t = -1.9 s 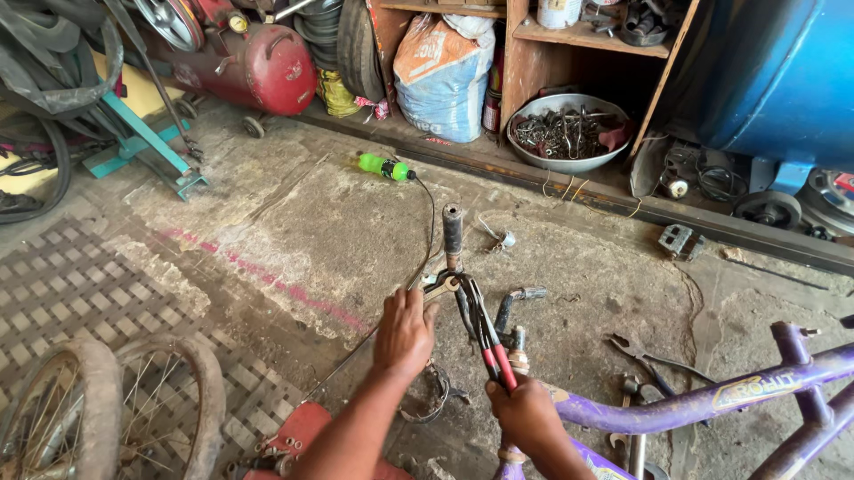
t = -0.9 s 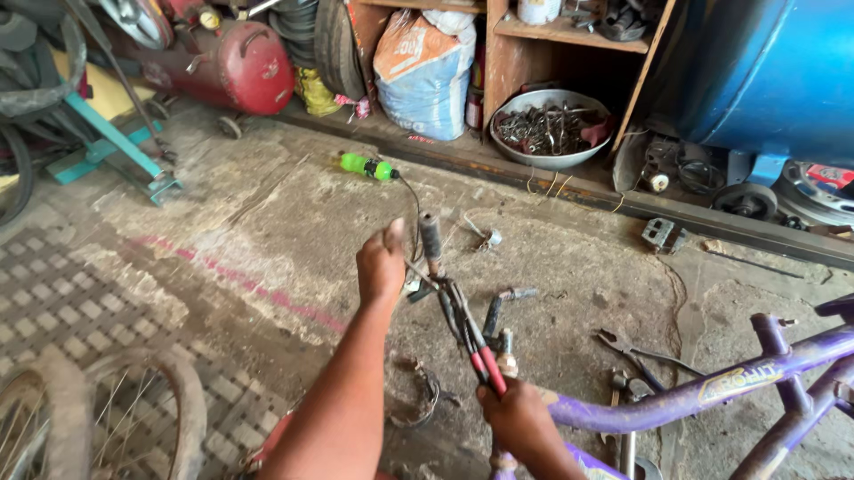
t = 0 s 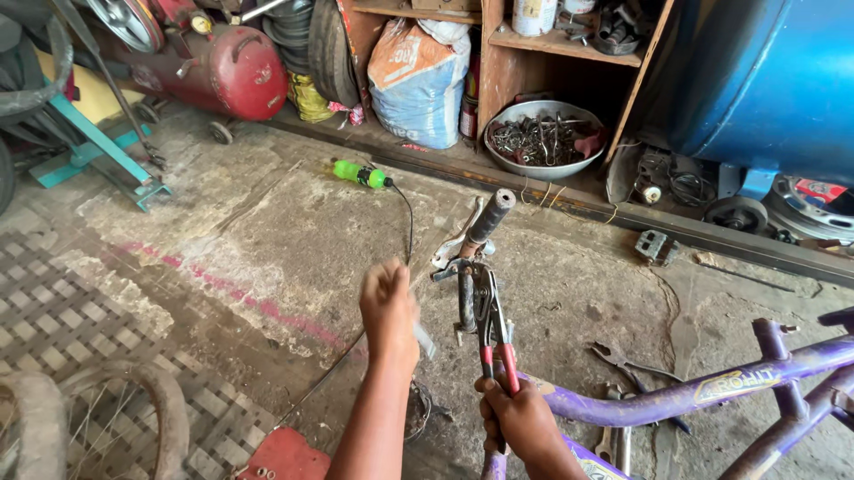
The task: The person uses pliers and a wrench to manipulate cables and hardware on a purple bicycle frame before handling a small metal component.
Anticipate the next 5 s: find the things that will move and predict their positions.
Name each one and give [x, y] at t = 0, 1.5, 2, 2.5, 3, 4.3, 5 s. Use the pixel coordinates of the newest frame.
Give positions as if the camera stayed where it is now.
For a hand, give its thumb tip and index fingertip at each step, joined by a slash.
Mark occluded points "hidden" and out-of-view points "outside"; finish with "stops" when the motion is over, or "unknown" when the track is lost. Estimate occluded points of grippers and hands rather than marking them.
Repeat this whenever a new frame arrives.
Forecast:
red-handled slip-joint pliers: [495, 336] [487, 324] [487, 324] [487, 322] [488, 318] [494, 325] [493, 329]
small silver wrench: [420, 336] hidden [453, 285] [453, 286] [453, 278] [433, 241] [429, 258]
metal brake lever with clamp: [451, 251] [414, 248] [415, 244] [412, 244] [416, 239] [428, 239] [426, 241]
bicycle handlebar with black grip: [468, 252] [435, 252] [441, 250] [439, 250] [442, 245] [448, 246] [448, 249]
left hand: [404, 263]/[406, 274] [377, 214]/[396, 213] [457, 290]/[468, 297] [452, 299]/[467, 300] [455, 300]/[449, 269] [424, 226]/[422, 218] [412, 248]/[409, 246]
right hand: [486, 384]/[479, 391] [483, 371]/[492, 404] [480, 370]/[488, 402] [483, 367]/[493, 400] [486, 367]/[488, 401] [489, 374]/[502, 400] [488, 373]/[499, 405]

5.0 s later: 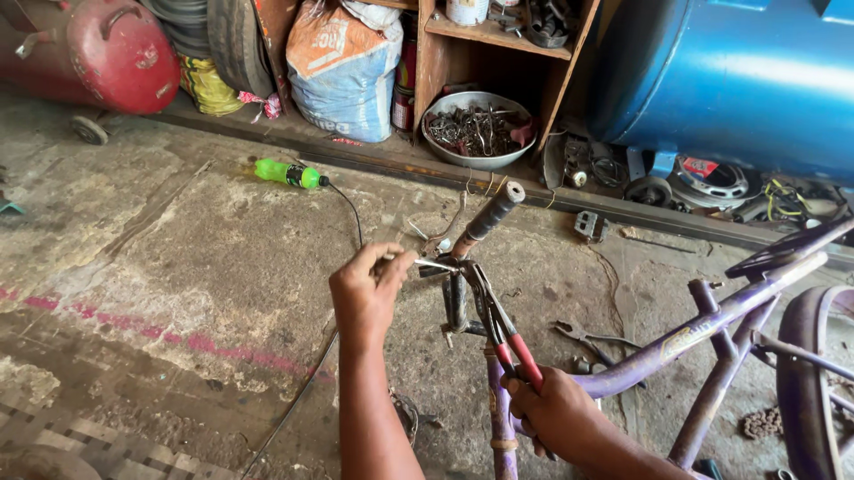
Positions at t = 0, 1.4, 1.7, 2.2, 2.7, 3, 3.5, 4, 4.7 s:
small silver wrench: [427, 263] [445, 291] [435, 284] [436, 282] [433, 279] [449, 301] [427, 257] [420, 257] [424, 285]
left hand: [407, 253]/[401, 251] [437, 310]/[447, 293] [431, 297]/[439, 283] [435, 295]/[442, 289] [431, 291]/[440, 289] [456, 316]/[433, 293] [408, 214]/[408, 245] [399, 248]/[402, 236] [405, 258]/[412, 259]

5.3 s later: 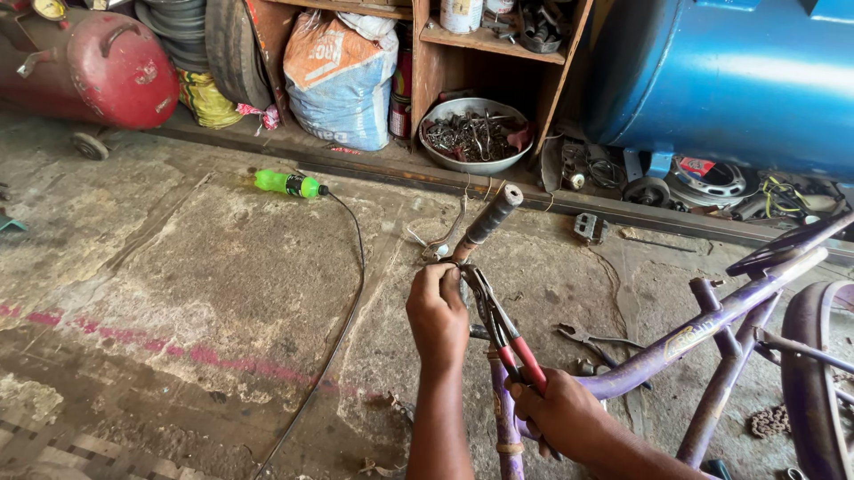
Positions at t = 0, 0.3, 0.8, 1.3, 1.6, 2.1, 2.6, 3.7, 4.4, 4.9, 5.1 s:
small silver wrench: [419, 240] [421, 240] [422, 241] [414, 240] [418, 247] [415, 250] [400, 289] [439, 292] [452, 290] [440, 271] [433, 257]
left hand: [453, 272]/[453, 270] [457, 278]/[454, 267] [455, 277]/[454, 265] [454, 278]/[453, 261] [451, 278]/[449, 264] [434, 268]/[415, 259] [382, 275]/[390, 275] [433, 305]/[436, 294] [436, 293]/[454, 309] [455, 263]/[457, 287] [412, 207]/[415, 223]
right hand: [511, 389]/[531, 417] [512, 388]/[531, 415] [511, 385]/[530, 412] [509, 383]/[528, 410] [509, 387]/[532, 414] [508, 386]/[526, 410] [508, 387]/[517, 405] [512, 385]/[530, 410] stops

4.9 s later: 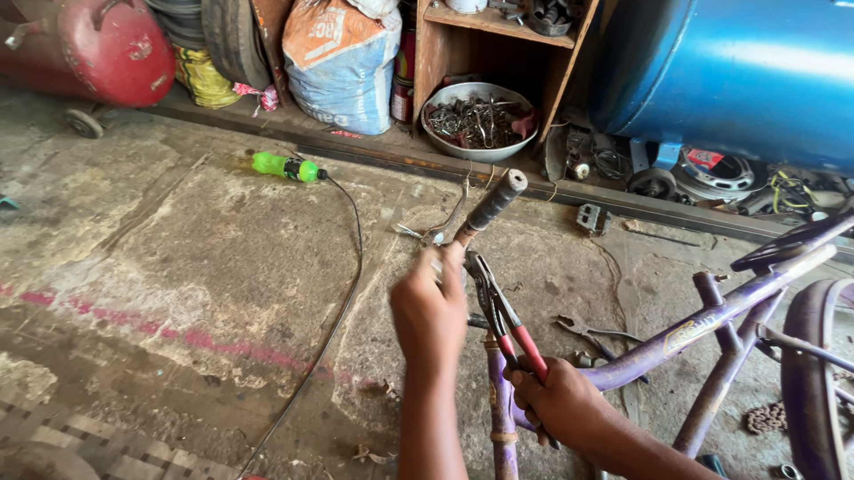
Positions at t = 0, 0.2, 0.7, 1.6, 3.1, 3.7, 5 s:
small silver wrench: [436, 263] [429, 248] [411, 273] [433, 268] [438, 273] [441, 272] [431, 271]
left hand: [452, 255]/[454, 279] [408, 196]/[411, 213] [397, 284]/[404, 270] [429, 265]/[424, 271] [432, 265]/[438, 301] [430, 257]/[428, 298] [459, 269]/[455, 256]

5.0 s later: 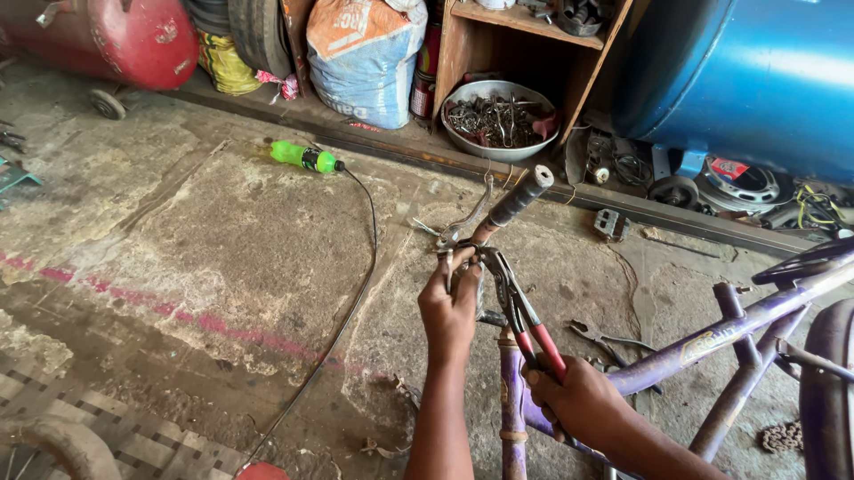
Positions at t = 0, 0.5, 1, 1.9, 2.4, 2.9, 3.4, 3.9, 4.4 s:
red-handled slip-joint pliers: [520, 317] [520, 319] [516, 323] [553, 300] [532, 363] stops
small silver wrench: [448, 271] [464, 260] [462, 254] [442, 251] [454, 256] [454, 253] [451, 259] [447, 181] [537, 93]
metal brake lever with clamp: [454, 235] [461, 231] [459, 230] [445, 233] [458, 234] [458, 235] [454, 231] [477, 192] [606, 112]
left hand: [478, 270]/[473, 257] [472, 253]/[471, 246] [474, 248]/[472, 256] [457, 259]/[463, 267] [467, 265]/[471, 260] [467, 265]/[470, 259] [474, 263]/[471, 264] [462, 188]/[465, 206] [558, 108]/[563, 136]
right hand: [526, 374]/[542, 401] [525, 376]/[544, 402] [521, 381]/[536, 407] [555, 346]/[554, 329] [506, 268]/[502, 289] [493, 262]/[491, 275] [500, 257]/[496, 273] [519, 197]/[503, 191] [678, 82]/[660, 96]

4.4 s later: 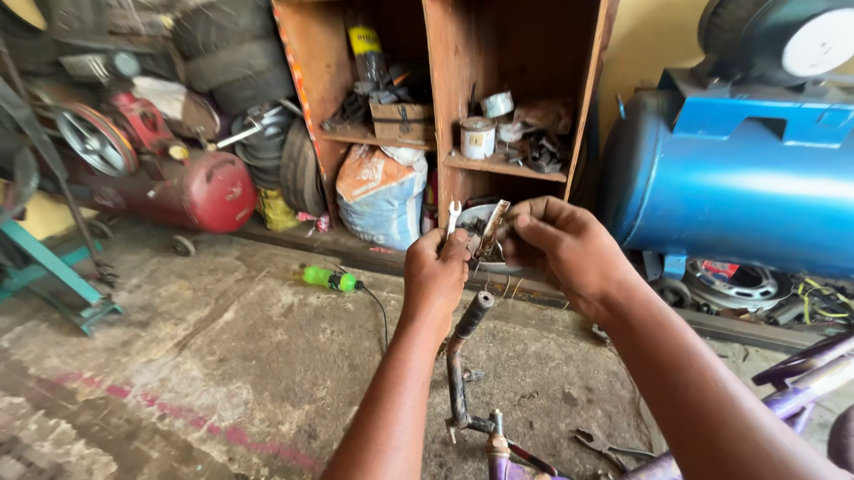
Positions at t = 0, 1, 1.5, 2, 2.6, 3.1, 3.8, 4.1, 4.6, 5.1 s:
small silver wrench: [451, 223] [449, 282] [448, 289] [457, 306] [470, 314] [483, 296] [472, 294] [464, 291] [463, 276] [467, 277]
metal brake lever with clamp: [490, 233] [469, 265] [473, 267] [470, 282] [475, 283] [499, 307] [497, 304] [506, 315] stops
left hand: [464, 231]/[473, 246] [470, 300]/[480, 303] [468, 307]/[472, 309] [476, 313]/[477, 316] [491, 326]/[492, 314] [511, 322]/[521, 329] [497, 308]/[510, 335] [477, 300]/[488, 328] [474, 285]/[485, 330] [474, 287]/[474, 290]
right hand: [522, 218]/[515, 225] [570, 274]/[541, 270] [566, 292]/[539, 283] [560, 291]/[540, 289] [530, 325]/[523, 310] [538, 307]/[540, 283] [526, 331]/[517, 274] [525, 318]/[520, 266] [538, 304]/[520, 293] [524, 326]/[519, 315]

